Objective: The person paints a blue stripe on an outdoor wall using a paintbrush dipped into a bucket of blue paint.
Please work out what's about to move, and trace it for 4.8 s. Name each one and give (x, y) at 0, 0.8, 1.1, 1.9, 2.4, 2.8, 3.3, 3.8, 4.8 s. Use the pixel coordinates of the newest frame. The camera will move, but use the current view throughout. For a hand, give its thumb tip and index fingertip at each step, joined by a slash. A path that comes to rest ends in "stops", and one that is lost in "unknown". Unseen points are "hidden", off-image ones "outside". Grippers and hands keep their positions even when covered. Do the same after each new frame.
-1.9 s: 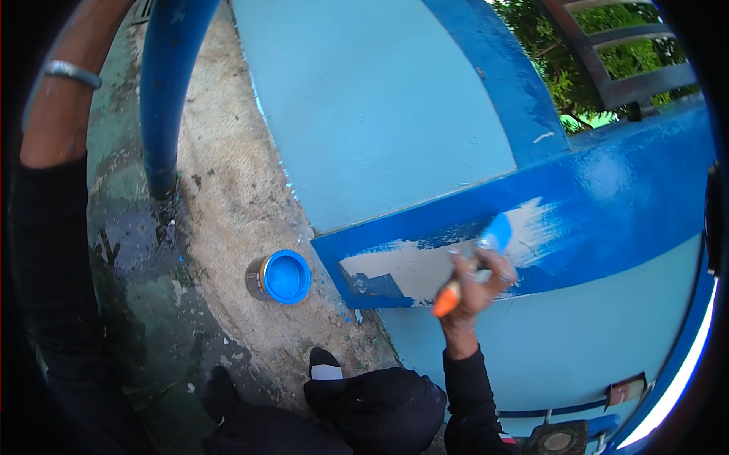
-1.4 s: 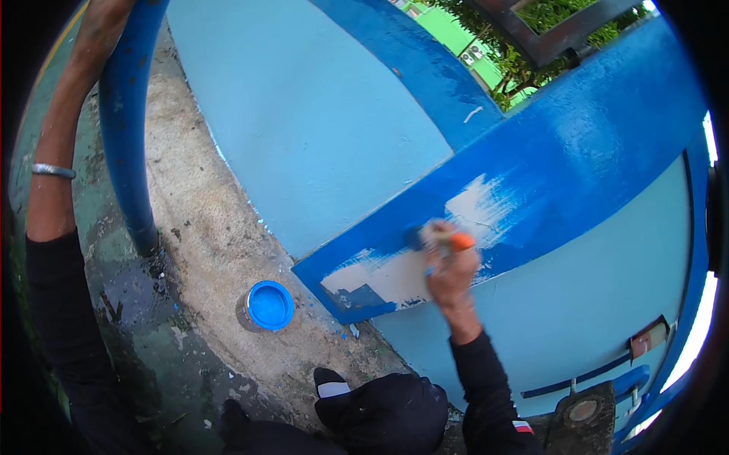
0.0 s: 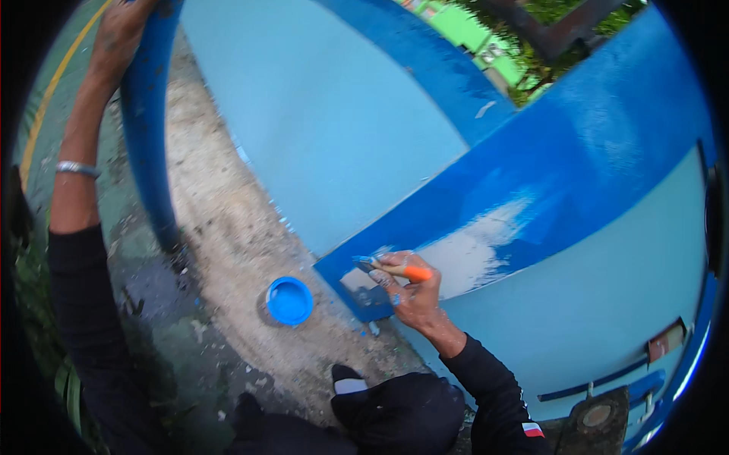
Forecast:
paintbrush with orange-tipped handle: (391, 268) (331, 285) (337, 290) (534, 275) (417, 274) (518, 205) (577, 173) (569, 148) (491, 165)
left hand: outside (206, 167)/(184, 145) (257, 305)/(252, 270) (292, 333)/(276, 286) (265, 306)/(252, 253) (157, 134)/(122, 117) (173, 100)/(139, 73) stops
right hand: (378, 275)/(379, 263) (312, 292)/(317, 285) (329, 289)/(333, 284) (507, 280)/(532, 263) (427, 270)/(419, 256) (512, 201)/(516, 184) (550, 158)/(559, 147) (543, 148)/(549, 142) (503, 166)/(494, 147)

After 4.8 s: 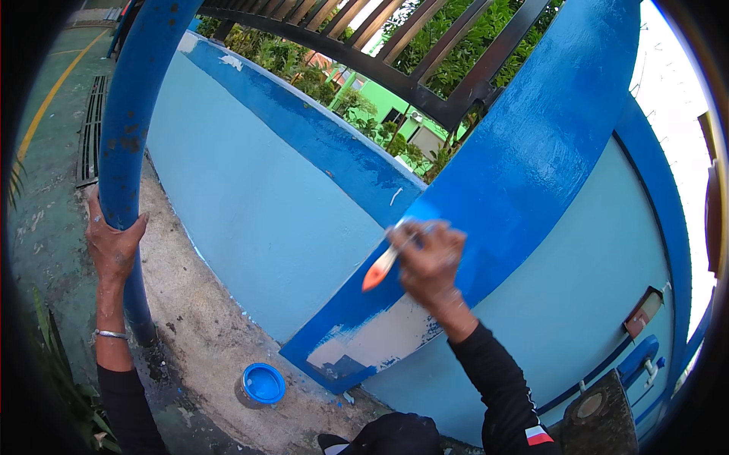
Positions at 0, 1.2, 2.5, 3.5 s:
paintbrush with orange-tipped handle: (398, 245) (481, 262) (475, 322) (286, 371)
left hand: (133, 214)/(104, 181) (123, 214)/(96, 184) (119, 207)/(98, 184) (140, 211)/(101, 179)
right hand: (409, 242)/(396, 230) (479, 263)/(477, 251) (463, 324)/(467, 319) (279, 379)/(281, 368)

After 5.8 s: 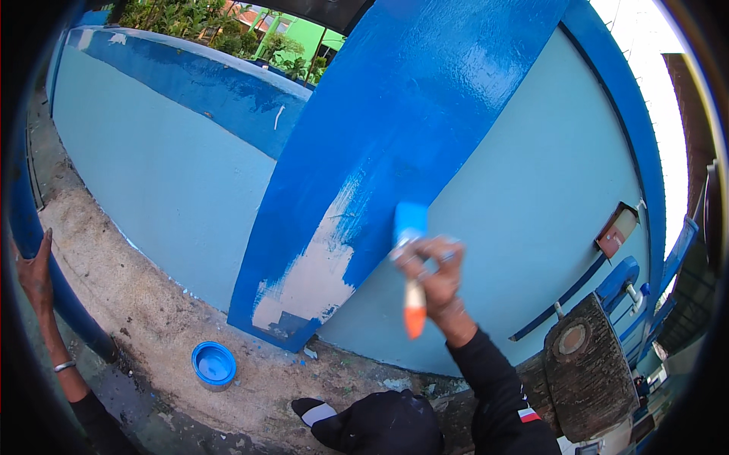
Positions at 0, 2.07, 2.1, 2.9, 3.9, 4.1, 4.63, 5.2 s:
paintbrush with orange-tipped handle: (411, 267) (332, 282) (339, 265) (328, 246) (379, 69) (382, 61) (252, 300) (227, 351)
right hand: (404, 265)/(397, 258) (329, 291)/(313, 285) (335, 270)/(323, 263) (328, 233)/(319, 222) (357, 78)/(361, 69) (364, 58)/(363, 40) (239, 314)/(239, 303) (220, 362)/(220, 351)

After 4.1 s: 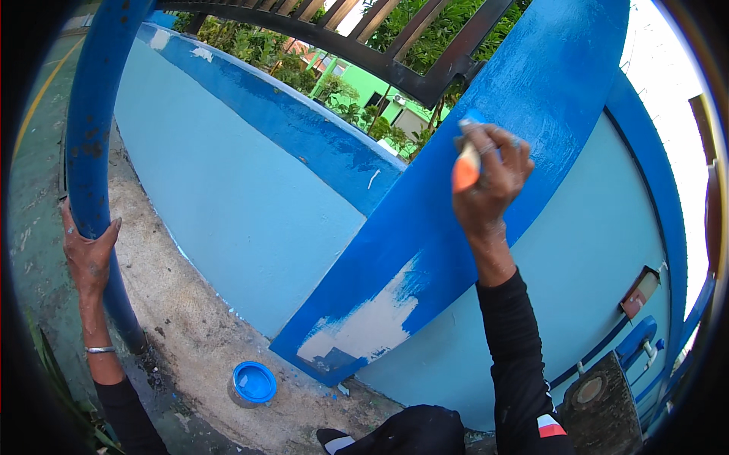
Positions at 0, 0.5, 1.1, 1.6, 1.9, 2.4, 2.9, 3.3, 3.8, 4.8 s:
paintbrush with orange-tipped handle: (469, 150) (315, 331) (266, 372) (292, 365) (318, 367) (439, 354) (354, 388) (417, 358) (363, 382) (326, 389)
left hand: (107, 220)/(78, 193) (115, 214)/(82, 187) (114, 217)/(82, 190) (114, 216)/(83, 190) (113, 215)/(82, 192) (109, 216)/(88, 196) (120, 212)/(97, 196) (104, 212)/(83, 191) (114, 213)/(89, 190) (115, 219)/(93, 189)
right hand: (455, 145)/(458, 130) (300, 342)/(301, 332) (258, 382)/(259, 371) (280, 369)/(287, 366) (311, 366)/(315, 361) (425, 350)/(435, 345) (362, 384)/(352, 379) (405, 357)/(402, 352) (366, 381)/(363, 377) (328, 390)/(320, 385)

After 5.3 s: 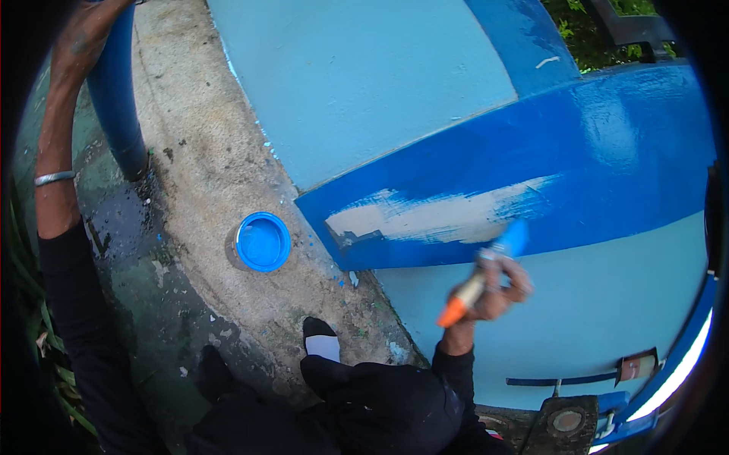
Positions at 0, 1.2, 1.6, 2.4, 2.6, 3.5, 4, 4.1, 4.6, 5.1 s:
paintbrush with orange-tipped handle: (483, 273) (334, 244) (315, 234) (449, 256) (566, 290) (488, 238) (550, 211) (475, 235) (516, 180) (606, 177)
right hand: (481, 268)/(489, 259) (316, 250)/(325, 236) (297, 238)/(305, 228) (450, 263)/(463, 250) (547, 275)/(571, 274) (487, 235)/(487, 221) (540, 202)/(547, 191) (476, 227)/(473, 214) (509, 182)/(509, 162) (592, 158)/(605, 145)

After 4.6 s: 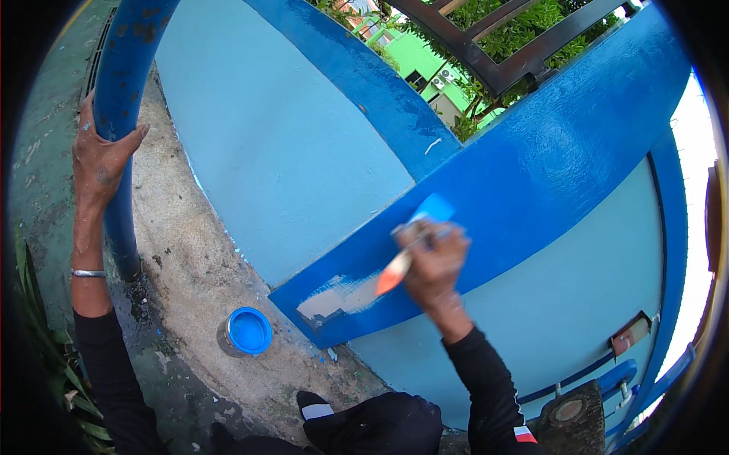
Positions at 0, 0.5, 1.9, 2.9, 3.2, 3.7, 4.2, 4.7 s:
paintbrush with orange-tipped handle: (412, 243) (483, 215) (440, 271) (461, 291) (484, 281) (528, 288) (342, 343) (268, 322)
left hand: (133, 128)/(106, 87) (134, 128)/(108, 91) (131, 126)/(106, 89) (128, 126)/(102, 93) (123, 130)/(99, 99) (126, 127)/(107, 103) (145, 121)/(114, 89) (146, 122)/(110, 91)
right hand: (409, 246)/(402, 232) (469, 205)/(473, 193) (429, 274)/(427, 263) (446, 286)/(450, 288) (476, 274)/(480, 269) (508, 272)/(517, 268) (327, 346)/(328, 337) (257, 328)/(259, 318)

